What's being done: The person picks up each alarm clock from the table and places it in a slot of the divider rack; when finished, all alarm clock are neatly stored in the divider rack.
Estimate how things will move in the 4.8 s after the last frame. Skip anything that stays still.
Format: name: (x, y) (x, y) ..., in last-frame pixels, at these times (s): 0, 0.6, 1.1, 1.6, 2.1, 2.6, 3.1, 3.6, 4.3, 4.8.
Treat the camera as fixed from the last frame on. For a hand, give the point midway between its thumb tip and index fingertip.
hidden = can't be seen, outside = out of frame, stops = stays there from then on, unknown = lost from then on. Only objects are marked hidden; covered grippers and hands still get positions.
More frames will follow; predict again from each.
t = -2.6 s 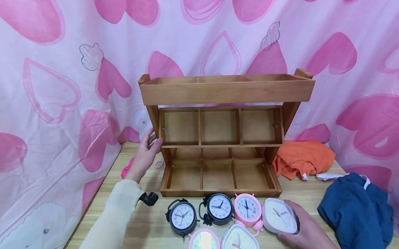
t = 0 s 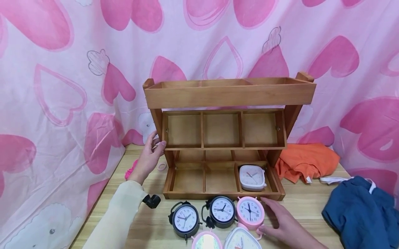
pink twin-bell alarm clock: (250, 212) (250, 211) (258, 208) (238, 176) (219, 171) (217, 175) stops
right hand: (259, 214) (250, 213) (259, 208) (239, 178) (219, 173) (219, 176) (218, 178) (235, 219) (238, 247) outside

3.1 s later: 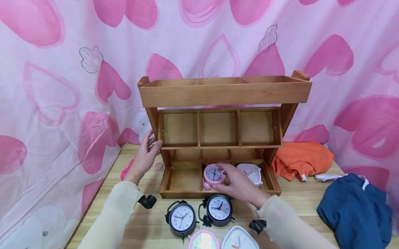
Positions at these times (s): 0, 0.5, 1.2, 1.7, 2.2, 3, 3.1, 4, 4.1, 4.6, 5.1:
white square alarm clock: (239, 241) (239, 241) (235, 242) (240, 244) (222, 198) (181, 176) stops
right hand: (214, 177) (231, 218) (235, 245) (241, 248) (225, 201) (183, 175) (182, 175) (210, 171) (217, 173) (227, 205) (221, 212)

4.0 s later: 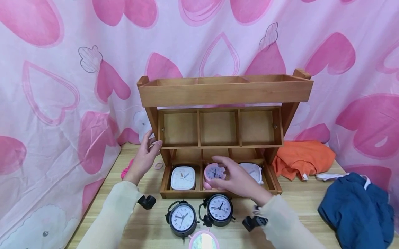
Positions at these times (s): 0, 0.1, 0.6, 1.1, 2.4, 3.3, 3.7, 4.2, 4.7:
black twin-bell alarm clock: (219, 208) (219, 208) (219, 208) (218, 209) (267, 142) (262, 126) stops
right hand: (211, 171) (217, 173) (227, 205) (221, 212) (271, 143) (267, 127) (265, 129) (255, 148) (219, 214)

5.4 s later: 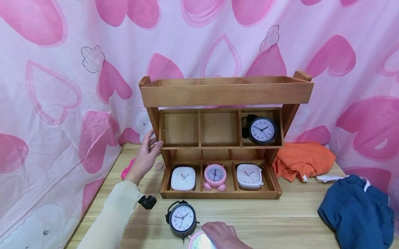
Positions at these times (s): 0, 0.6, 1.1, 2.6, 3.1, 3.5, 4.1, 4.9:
pink twin-bell alarm clock: (203, 243) (209, 239) (221, 176) (221, 126) stops
right hand: (201, 246) (206, 241) (221, 179) (221, 123) (218, 128) (197, 170) (185, 218) (178, 222)

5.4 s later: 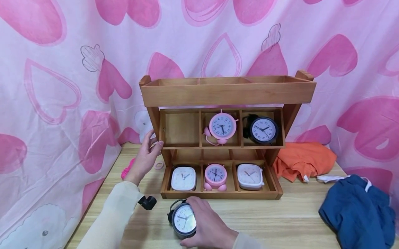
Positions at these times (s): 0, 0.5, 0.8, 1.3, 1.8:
black twin-bell alarm clock: (185, 219) (194, 169) (188, 139) (181, 132) (181, 131)
right hand: (182, 221) (191, 172) (185, 141) (179, 134) (181, 134)

